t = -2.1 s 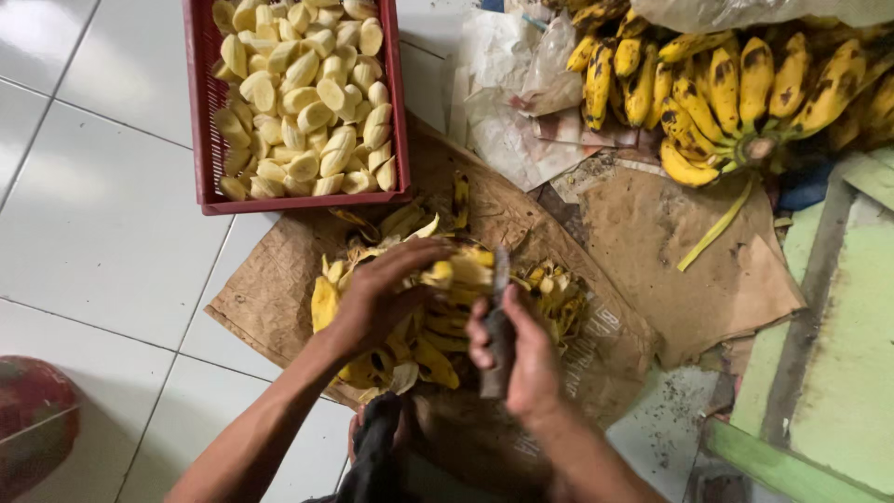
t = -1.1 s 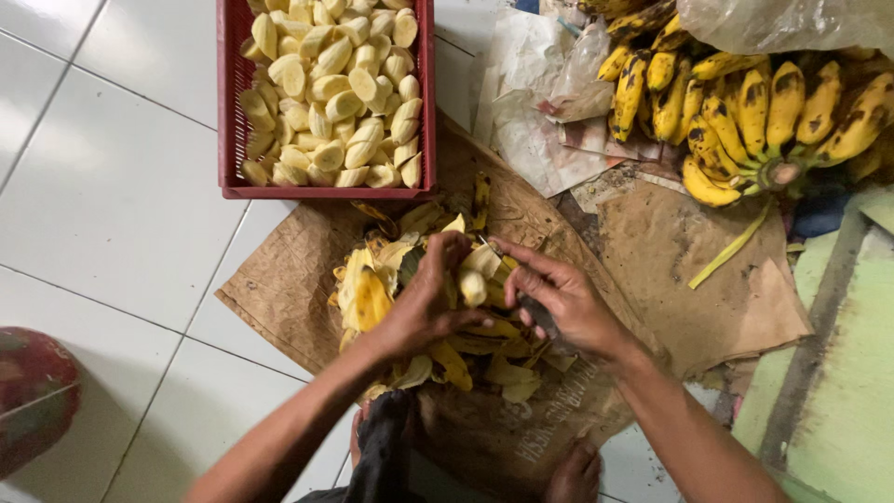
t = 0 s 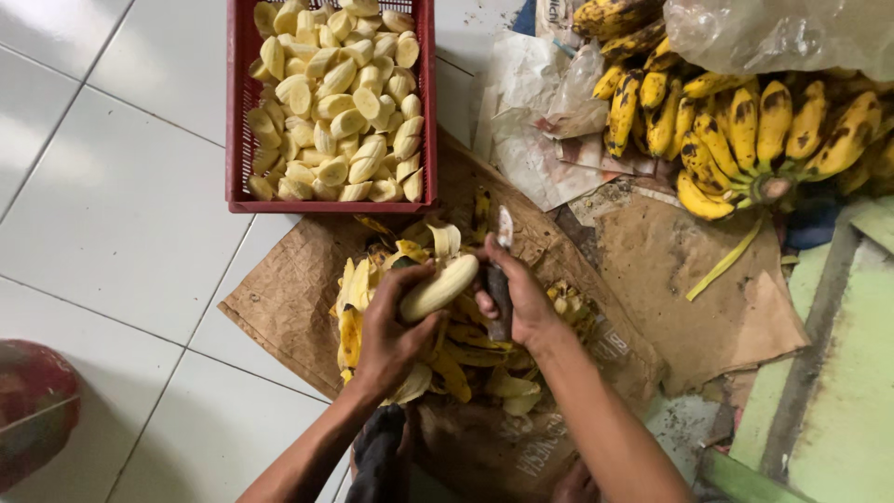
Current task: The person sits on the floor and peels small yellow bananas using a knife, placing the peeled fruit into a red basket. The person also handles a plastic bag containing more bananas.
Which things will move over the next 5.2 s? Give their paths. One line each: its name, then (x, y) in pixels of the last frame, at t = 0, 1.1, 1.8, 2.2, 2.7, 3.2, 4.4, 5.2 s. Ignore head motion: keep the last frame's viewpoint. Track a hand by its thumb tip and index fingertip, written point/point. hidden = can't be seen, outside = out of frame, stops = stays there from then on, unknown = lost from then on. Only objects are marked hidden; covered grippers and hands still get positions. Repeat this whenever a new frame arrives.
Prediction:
dark-handled knife: (499, 277) (442, 353) (446, 329) (435, 324) (446, 299) (444, 319) (548, 369) (532, 368)
small yellow banana: (439, 286) (412, 273) (359, 162) (404, 239) (412, 246) (411, 221) hidden hidden
left hand: (447, 314)/(432, 273) (408, 296)/(421, 257) (351, 159)/(361, 133) (405, 255)/(420, 223) (408, 246)/(421, 231) (407, 237)/(418, 201) (389, 229)/(391, 202) (492, 342)/(504, 311)
right hand: (497, 239)/(474, 260) (431, 322)/(439, 264) (434, 284)/(448, 232) (417, 285)/(437, 224) (428, 277)/(437, 232) (433, 277)/(452, 222) (557, 330)/(536, 307) (523, 356)/(533, 329)

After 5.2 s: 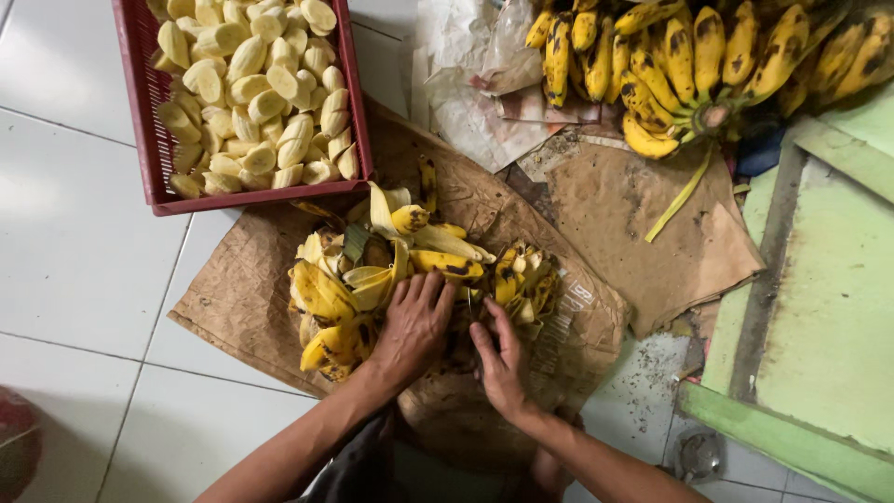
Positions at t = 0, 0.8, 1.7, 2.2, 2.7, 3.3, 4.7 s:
dark-handled knife: (487, 335) (488, 370) (438, 311) (439, 353) (432, 353) (354, 354) (385, 301)
small yellow banana: (444, 300) (376, 333) (360, 356) (359, 347) (311, 352) (282, 302) (285, 183)
left hand: (441, 315)/(450, 282) (383, 354)/(374, 316) (371, 385)/(372, 373) (350, 365)/(342, 343) (335, 381)/(323, 334) (269, 309)/(290, 274) (242, 160)/(281, 136)
right hand: (475, 325)/(486, 297) (468, 330)/(462, 279) (413, 282)/(398, 254) (419, 336)/(409, 335) (422, 334)/(405, 315) (355, 373)/(349, 314) (365, 274)/(377, 221)

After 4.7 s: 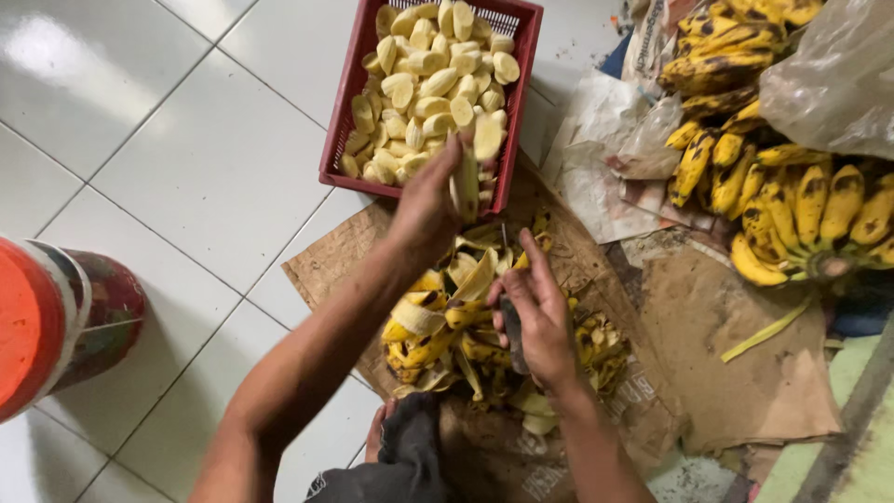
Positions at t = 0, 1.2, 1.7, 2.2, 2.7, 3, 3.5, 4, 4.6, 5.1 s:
dark-handled knife: (510, 307) (516, 315) (493, 283) (505, 342) (504, 353) (505, 354) (506, 365) (579, 396) (556, 416) (553, 364)
small yellow banana: (465, 179) (464, 179) (462, 218) (480, 244) (490, 255) (496, 261) (482, 231) hidden hidden hidden
left hand: (449, 149)/(474, 141) (457, 166)/(471, 149) (471, 227)/(465, 196) (477, 253)/(490, 228) (487, 270)/(498, 243) (488, 275)/(503, 253) (482, 244)/(485, 240) (445, 150)/(443, 126) (543, 368)/(552, 333) (536, 357)/(545, 320)
right hand: (510, 278)/(521, 238) (520, 277)/(529, 236) (487, 282)/(496, 232) (511, 301)/(499, 286) (499, 307)/(523, 257) (502, 310)/(531, 259) (505, 326)/(524, 285) (565, 376)/(556, 359) (561, 395)/(565, 361) (549, 369)/(562, 349)

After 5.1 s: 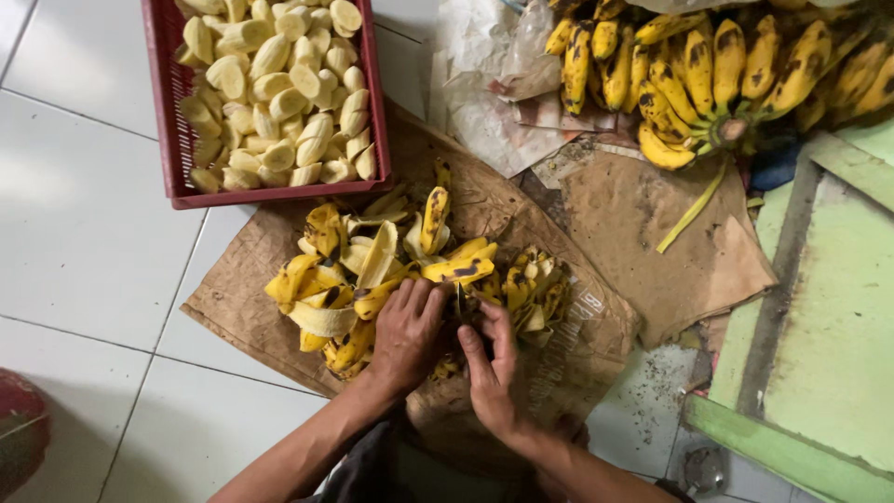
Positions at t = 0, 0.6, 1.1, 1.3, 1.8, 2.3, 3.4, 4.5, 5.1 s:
dark-handled knife: (472, 324) (506, 327) (472, 333) (491, 350) (473, 283) (447, 355) (383, 358) (389, 301) (403, 299)
small yellow banana: (444, 300) (370, 303) (427, 322) (431, 327) (382, 336) (380, 355) (342, 277) (344, 216) (333, 211)
left hand: (454, 324)/(448, 285) (378, 318)/(354, 286) (433, 344)/(430, 306) (435, 352)/(414, 295) (371, 366)/(364, 347) (373, 376)/(364, 334) (336, 291)/(356, 257) (343, 232)/(356, 195) (318, 198)/(351, 195)
right hand: (467, 332)/(479, 306) (510, 290)/(498, 286) (463, 343)/(438, 306) (470, 326)/(444, 302) (447, 277)/(452, 232) (410, 369)/(405, 346) (357, 321)/(371, 259) (365, 261)/(389, 203) (376, 264)/(396, 219)

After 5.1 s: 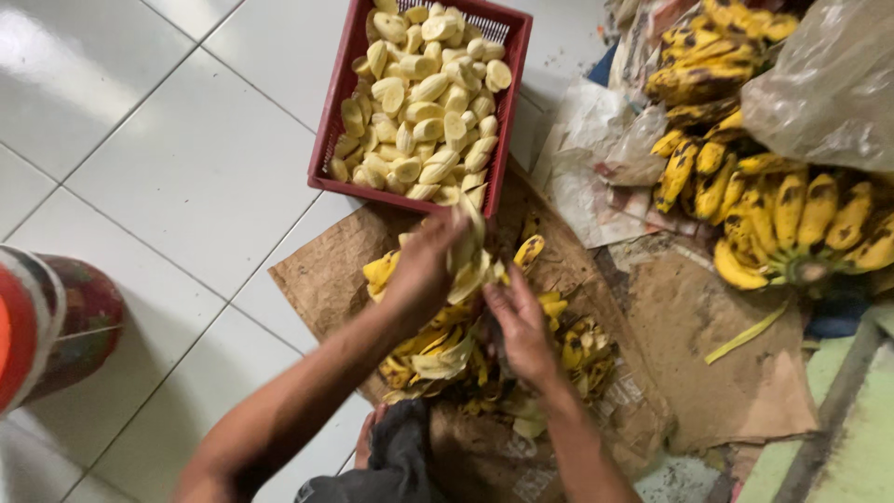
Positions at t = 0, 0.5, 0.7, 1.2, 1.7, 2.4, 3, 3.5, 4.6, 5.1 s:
dark-handled knife: (496, 324) (497, 320) (496, 323) (495, 363) (573, 400) (568, 418) (556, 384) (589, 398) (559, 348) (534, 379)
small yellow banana: (468, 226) (477, 223) (479, 231) (449, 235) hidden hidden hidden hidden hidden hidden
small yellow banana: hidden hidden hidden hidden hidden (554, 354) (556, 341) (480, 333) (476, 356) (471, 363)
left hand: (465, 212)/(485, 217) (476, 239)/(488, 212) (477, 248)/(491, 219) (453, 241)/(462, 234) (427, 227)/(429, 201) (528, 364)/(553, 355) (540, 358)/(554, 319) (492, 353)/(491, 317) (474, 388)/(477, 366) (466, 390)/(459, 343)
right hand: (488, 285)/(507, 250) (495, 278)/(516, 235) (491, 280)/(514, 235) (487, 325)/(495, 285) (584, 365)/(568, 344) (591, 379)/(565, 367) (550, 379)/(568, 346) (604, 361)/(588, 360) (553, 314)/(541, 283) (530, 352)/(503, 358)

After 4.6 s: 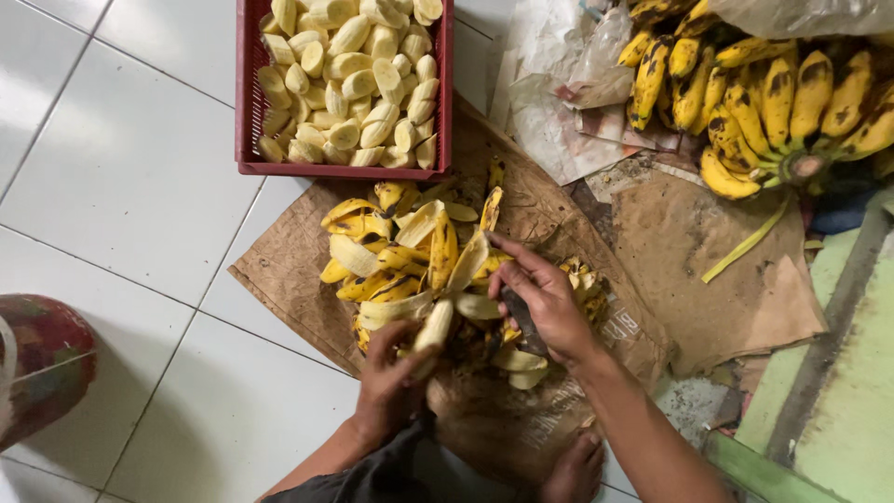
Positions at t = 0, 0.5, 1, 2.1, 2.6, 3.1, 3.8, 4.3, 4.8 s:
dark-handled knife: (517, 305) (496, 341) (467, 343) (437, 324) (443, 306) (438, 302) (441, 298) (439, 300) (476, 334)
small yellow banana: (433, 330) (427, 339) (371, 276) (398, 273) (390, 189) (403, 223) (401, 196) (406, 215) (300, 40)
left hand: (439, 361)/(434, 340) (428, 366)/(411, 321) (351, 285)/(374, 246) (406, 281)/(419, 267) (387, 206)/(394, 176) (404, 244)/(416, 215) (403, 213)/(413, 176) (405, 230)/(418, 196) (270, 41)/(290, 51)
right hand: (503, 271)/(489, 240) (485, 315)/(464, 325) (458, 312)/(447, 270) (417, 293)/(416, 250) (430, 264)/(446, 212) (419, 266)/(439, 208) (426, 254)/(450, 201) (422, 258)/(443, 203) (465, 290)/(469, 252)

